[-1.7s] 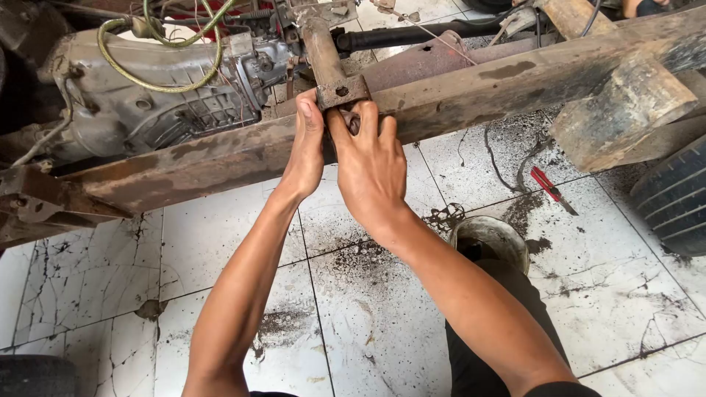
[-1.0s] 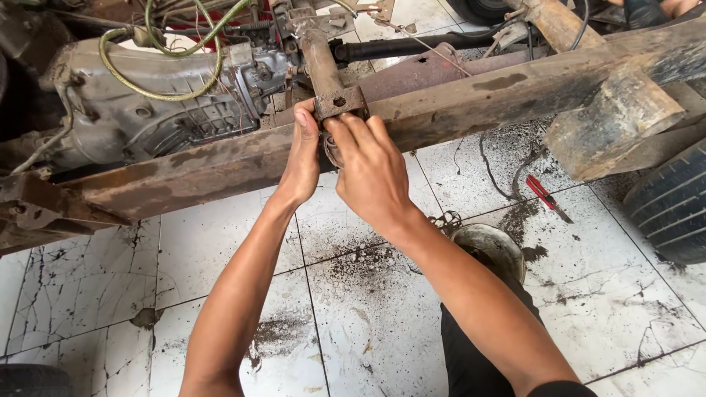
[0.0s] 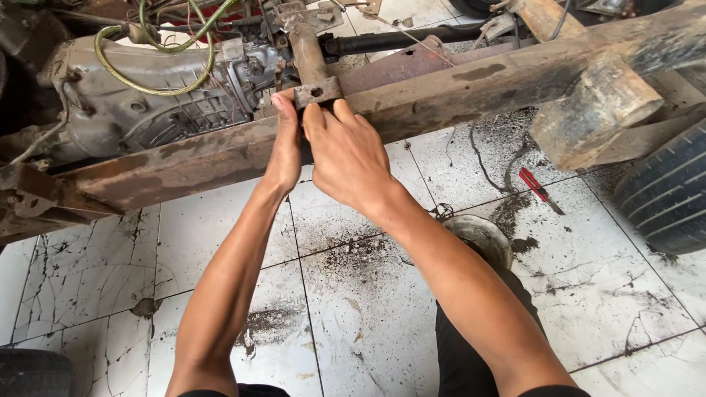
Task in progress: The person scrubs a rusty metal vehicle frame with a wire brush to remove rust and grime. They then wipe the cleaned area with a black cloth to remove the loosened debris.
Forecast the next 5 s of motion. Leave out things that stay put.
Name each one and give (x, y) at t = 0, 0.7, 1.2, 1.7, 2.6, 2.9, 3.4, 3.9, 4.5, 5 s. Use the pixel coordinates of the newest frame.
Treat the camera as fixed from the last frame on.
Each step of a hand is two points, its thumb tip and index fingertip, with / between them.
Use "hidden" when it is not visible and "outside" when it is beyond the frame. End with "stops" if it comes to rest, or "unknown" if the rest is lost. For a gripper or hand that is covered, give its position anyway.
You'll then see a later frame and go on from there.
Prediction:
brown cloth rag: (327, 132) (340, 131) (332, 122) (323, 112) (333, 134) (313, 108) (315, 108) (341, 125) (308, 107) (312, 107)
left hand: (276, 102)/(317, 100) (270, 105)/(310, 92) (276, 101)/(297, 112) (273, 100)/(297, 113) (253, 94)/(294, 100) (254, 90)/(293, 106) (255, 95)/(292, 106) (251, 93)/(285, 104) (256, 97)/(288, 106) (256, 98)/(289, 105)
right hand: (329, 148)/(318, 127) (349, 154)/(339, 144) (318, 138)/(319, 130) (330, 147)/(324, 130) (355, 133)/(329, 118) (316, 100)/(320, 68) (324, 105)/(323, 64) (354, 116)/(345, 99) (308, 95)/(314, 60) (315, 100)/(318, 55)

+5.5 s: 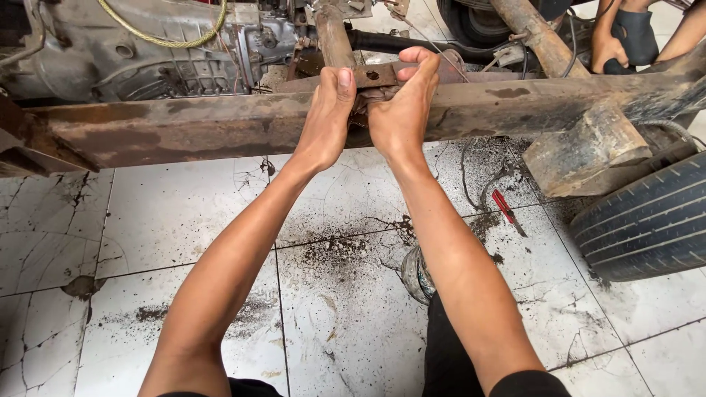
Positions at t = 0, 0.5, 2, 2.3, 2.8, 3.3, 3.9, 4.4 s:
brown cloth rag: (373, 99) (450, 117) (491, 247) (488, 235) (490, 229) (480, 230) (448, 188) (361, 163)
left hand: (343, 72)/(349, 90) (344, 72)/(346, 88) (351, 96)/(350, 84) (350, 96)/(351, 74) (349, 97)/(341, 63) (344, 90)/(343, 100) (348, 95)/(333, 84) (372, 192)/(356, 149)
right hand: (370, 87)/(407, 55) (458, 110)/(451, 87) (492, 223)/(489, 224) (480, 229)/(479, 226) (499, 210)/(477, 232) (469, 232)/(463, 246) (444, 202)/(442, 166) (386, 146)/(389, 141)

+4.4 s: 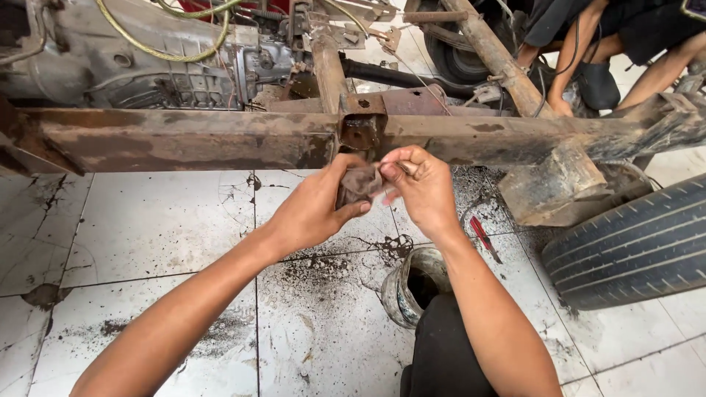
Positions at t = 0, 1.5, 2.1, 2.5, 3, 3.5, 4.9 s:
brown cloth rag: (362, 183) (374, 185) (391, 141) (366, 194) (367, 186) (373, 184) (378, 207)
left hand: (371, 209)/(359, 169) (361, 277)/(354, 256) (360, 274)/(353, 258) (359, 275)/(350, 260) (360, 276)/(350, 260) (359, 279)/(348, 265) (344, 176)/(349, 192)
right hand: (385, 169)/(387, 165) (392, 157)/(381, 122) (391, 169)/(384, 125) (387, 161)/(391, 124) (388, 157)/(380, 137) (384, 128)/(389, 124) (387, 163)/(388, 134)

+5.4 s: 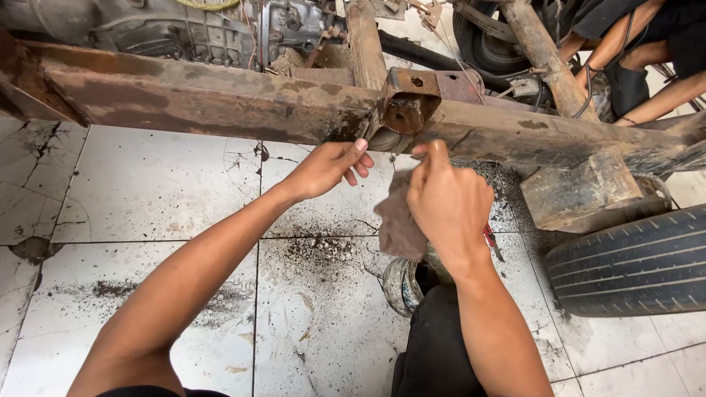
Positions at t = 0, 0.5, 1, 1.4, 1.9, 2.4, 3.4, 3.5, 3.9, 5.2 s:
brown cloth rag: (399, 218) (391, 175) (383, 217) (371, 209) (405, 159) (412, 173) (447, 158) (451, 156) (463, 151) (588, 147)
left hand: (363, 143)/(366, 170) (359, 133)/(362, 165) (376, 160)/(367, 175) (380, 200)/(372, 189) (379, 154)/(373, 155) (392, 122)/(372, 86) (400, 131)/(370, 84) (400, 131)/(371, 81) (400, 132)/(369, 88) (396, 132)/(366, 87)
right hand: (423, 160)/(423, 142) (412, 115)/(420, 116) (395, 191)/(393, 176) (389, 184)/(402, 171) (426, 131)/(429, 108) (431, 129)/(432, 99) (441, 127)/(420, 104) (496, 143)/(472, 112) (431, 128)/(418, 106) (566, 158)/(589, 131)

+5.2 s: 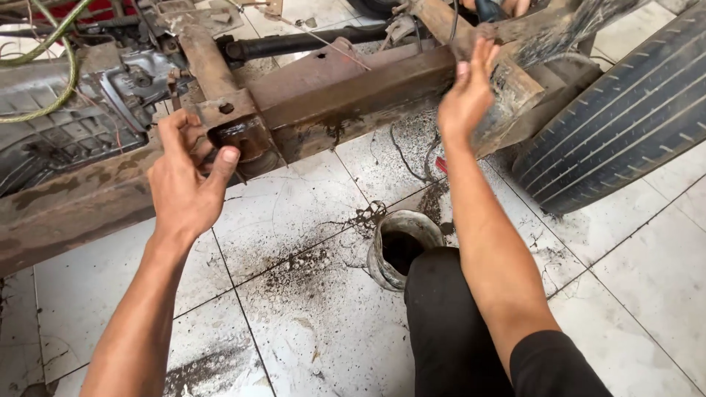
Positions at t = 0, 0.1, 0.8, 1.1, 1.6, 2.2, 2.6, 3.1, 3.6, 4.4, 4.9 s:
brown cloth rag: (468, 46) (437, 99) (285, 137) (307, 154) (300, 150) (389, 119) (296, 159) (422, 103) (469, 64) (453, 90) (494, 58)
right hand: (455, 68)/(459, 29) (410, 80)/(419, 45) (287, 154)/(288, 125) (317, 169)/(290, 161) (311, 161)/(298, 154) (398, 112)/(395, 110) (319, 155)/(308, 152) (426, 104)/(435, 93) (475, 72)/(503, 47) (469, 89)/(483, 59) (508, 44)/(518, 50)

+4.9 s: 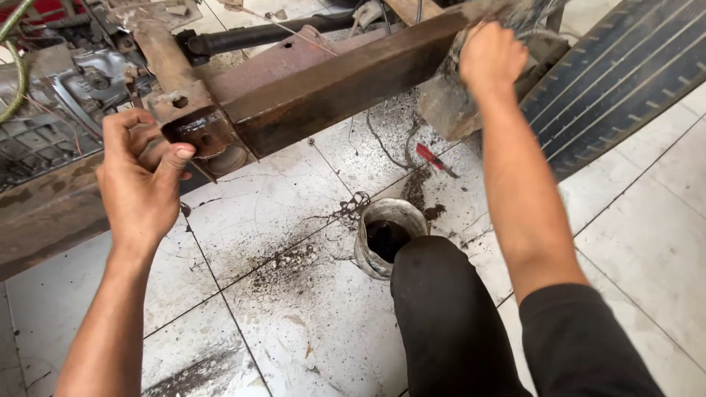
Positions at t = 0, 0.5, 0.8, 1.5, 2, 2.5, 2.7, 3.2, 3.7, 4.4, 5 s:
brown cloth rag: (463, 44) (449, 50) (440, 67) (451, 36) (446, 70) (506, 64) (496, 63) (455, 67) (435, 104) (432, 108) (447, 83)
right hand: (476, 29)/(487, 36) (456, 61)/(474, 31) (455, 89)/(450, 52) (464, 69)/(465, 53) (464, 79)/(465, 54) (509, 42)/(506, 46) (504, 49)/(503, 54) (472, 88)/(475, 63) (449, 116)/(437, 94) (472, 117)/(449, 95) (470, 82)/(468, 49)

